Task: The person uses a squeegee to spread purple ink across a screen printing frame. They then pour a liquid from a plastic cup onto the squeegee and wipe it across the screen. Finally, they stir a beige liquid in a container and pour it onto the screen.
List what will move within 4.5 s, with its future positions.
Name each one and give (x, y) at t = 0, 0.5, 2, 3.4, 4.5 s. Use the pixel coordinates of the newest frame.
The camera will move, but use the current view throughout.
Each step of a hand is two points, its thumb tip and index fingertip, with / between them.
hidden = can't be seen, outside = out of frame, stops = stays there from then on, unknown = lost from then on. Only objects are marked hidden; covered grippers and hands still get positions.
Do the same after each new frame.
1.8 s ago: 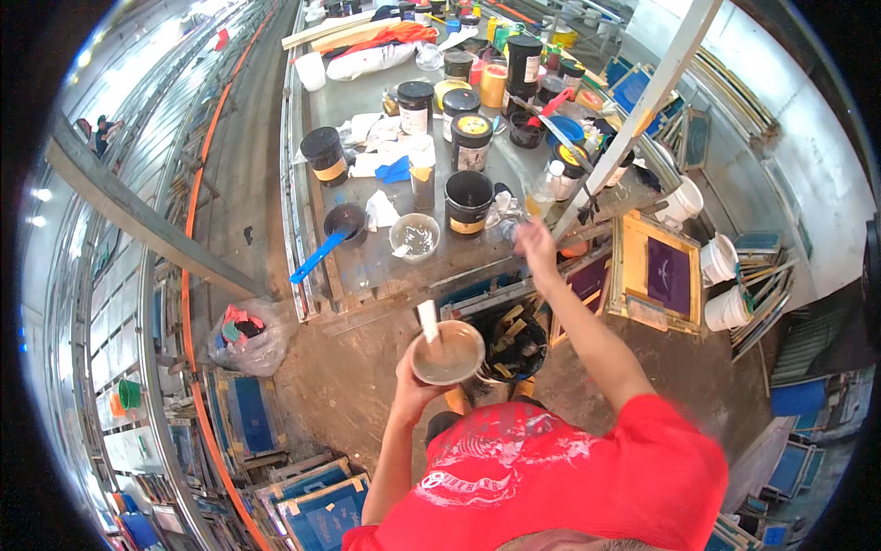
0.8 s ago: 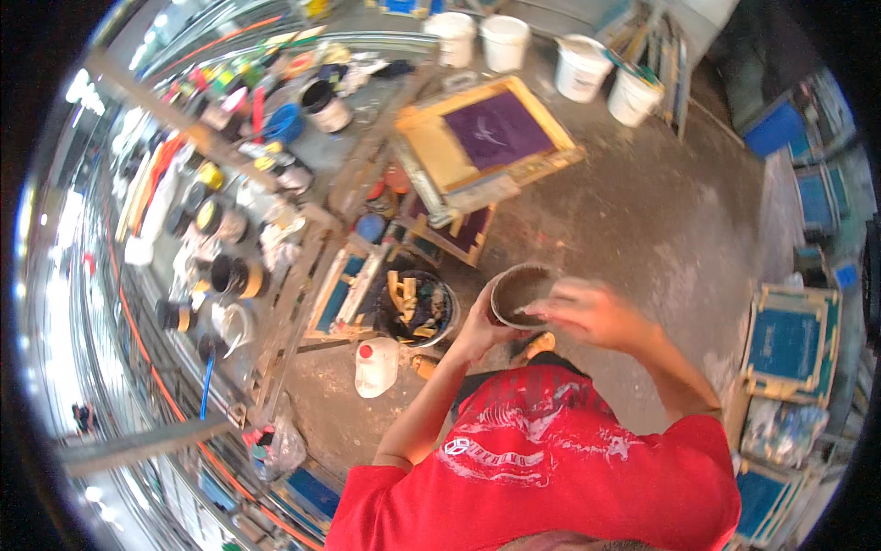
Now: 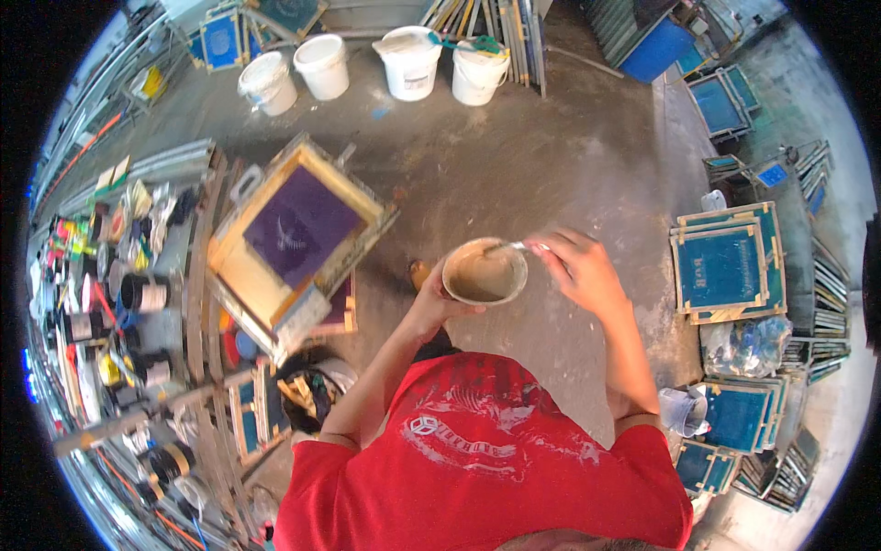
round container of beige ink: (485, 273) (478, 146) (336, 71) (278, 160) (274, 156)
white stirring spatula: (507, 248) (505, 124) (340, 35) (262, 124) (262, 119)
left hand: (487, 314)/(474, 249) (480, 175)/(464, 131) (359, 74)/(321, 78) (298, 138)/(272, 179) (294, 134)/(265, 176)
right hand: (541, 252)/(532, 241) (525, 122)/(518, 116) (339, 24)/(333, 27) (248, 123)/(247, 132) (258, 107)/(255, 116)

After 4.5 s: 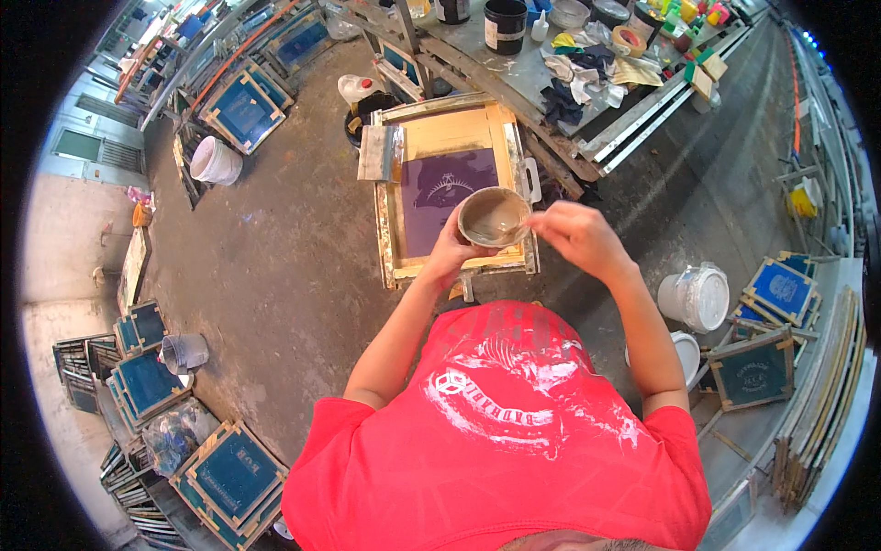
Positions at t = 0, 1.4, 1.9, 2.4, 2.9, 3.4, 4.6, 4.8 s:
round container of beige ink: (494, 219) (479, 218) (465, 222) (459, 232) (413, 236) (433, 232) (472, 176) (509, 103)
white stirring spatula: (516, 227) (507, 211) (479, 209) (492, 224) (520, 219) (498, 209) (496, 147) (526, 82)
left hand: (497, 254)/(483, 198) (482, 251)/(469, 204) (472, 251)/(452, 209) (455, 256)/(441, 219) (409, 259)/(390, 225) (432, 260)/(404, 218) (482, 199)/(464, 175) (521, 123)/(493, 103)
right hand: (540, 233)/(531, 223) (515, 198)/(510, 194) (491, 196)/(485, 190) (495, 208)/(488, 203) (516, 207)/(509, 203) (490, 205)/(480, 199) (537, 143)/(548, 128) (615, 212)/(618, 204)

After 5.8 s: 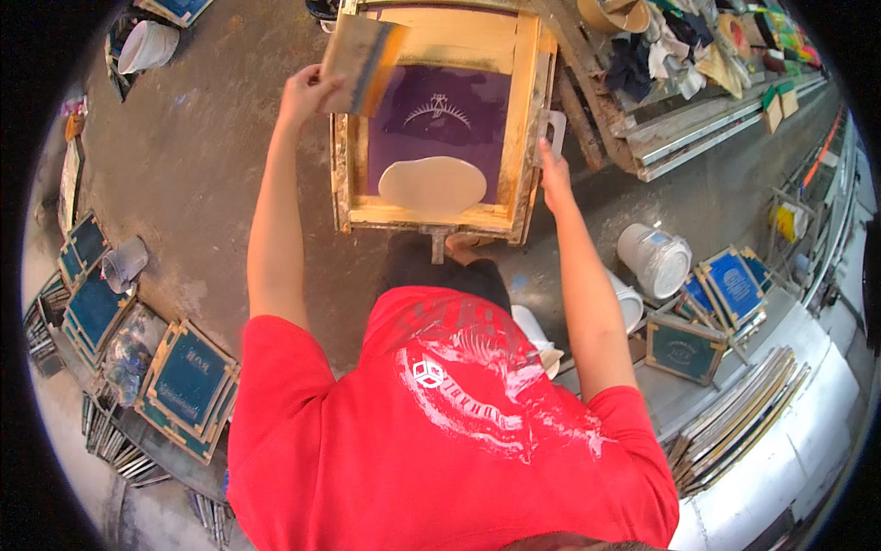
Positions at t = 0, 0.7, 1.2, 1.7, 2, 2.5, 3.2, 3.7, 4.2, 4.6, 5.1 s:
wooden printing frame with purple screen: (440, 121) (443, 118) (441, 113) (436, 118) (324, 142) (162, 198) hidden hidden hidden hidden hidden
wooden squeegee: (362, 66) (425, 173) (438, 110) (391, 156) (262, 180) (155, 263) (53, 177) hidden hidden hidden hidden
left hand: (341, 79)/(334, 73) (403, 163)/(418, 146) (411, 124)/(425, 109) (373, 190)/(366, 176) (248, 191)/(245, 195) (141, 279)/(150, 275) unknown
right hand: (542, 139)/(536, 147) (536, 134)/(530, 136) (531, 132)/(527, 128) (534, 132)/(534, 124) (434, 133)/(443, 122) (189, 159)/(204, 141) unknown

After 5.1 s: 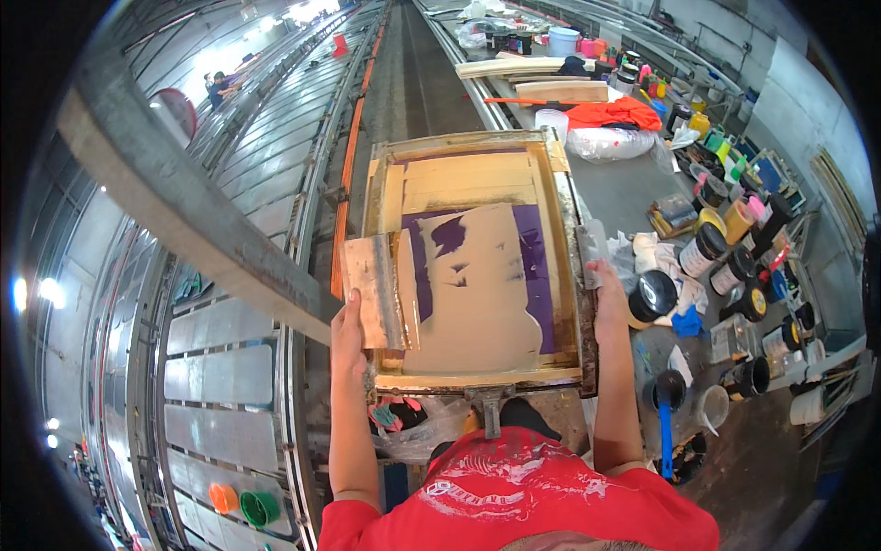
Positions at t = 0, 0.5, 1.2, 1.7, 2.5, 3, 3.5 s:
wooden printing frame with purple screen: (475, 262) (433, 152) (357, 130) (352, 116) (356, 80) (364, 69) (366, 68)
wooden squeegee: (381, 291) (356, 176) (293, 151) (311, 108) (322, 73) (335, 60) (339, 60)
left hand: (351, 292)/(368, 295) (342, 172)/(350, 182) (283, 141)/(285, 155) (303, 101)/(306, 111) (318, 67)/(317, 77) (332, 54)/(331, 62) (335, 54)/(335, 62)
right hand: (604, 262)/(587, 268) (530, 156)/(514, 164) (401, 131)/(398, 140) (413, 59)/(407, 64) (397, 7)/(387, 9) (403, 2)/(397, 3) (417, 10)/(414, 9)

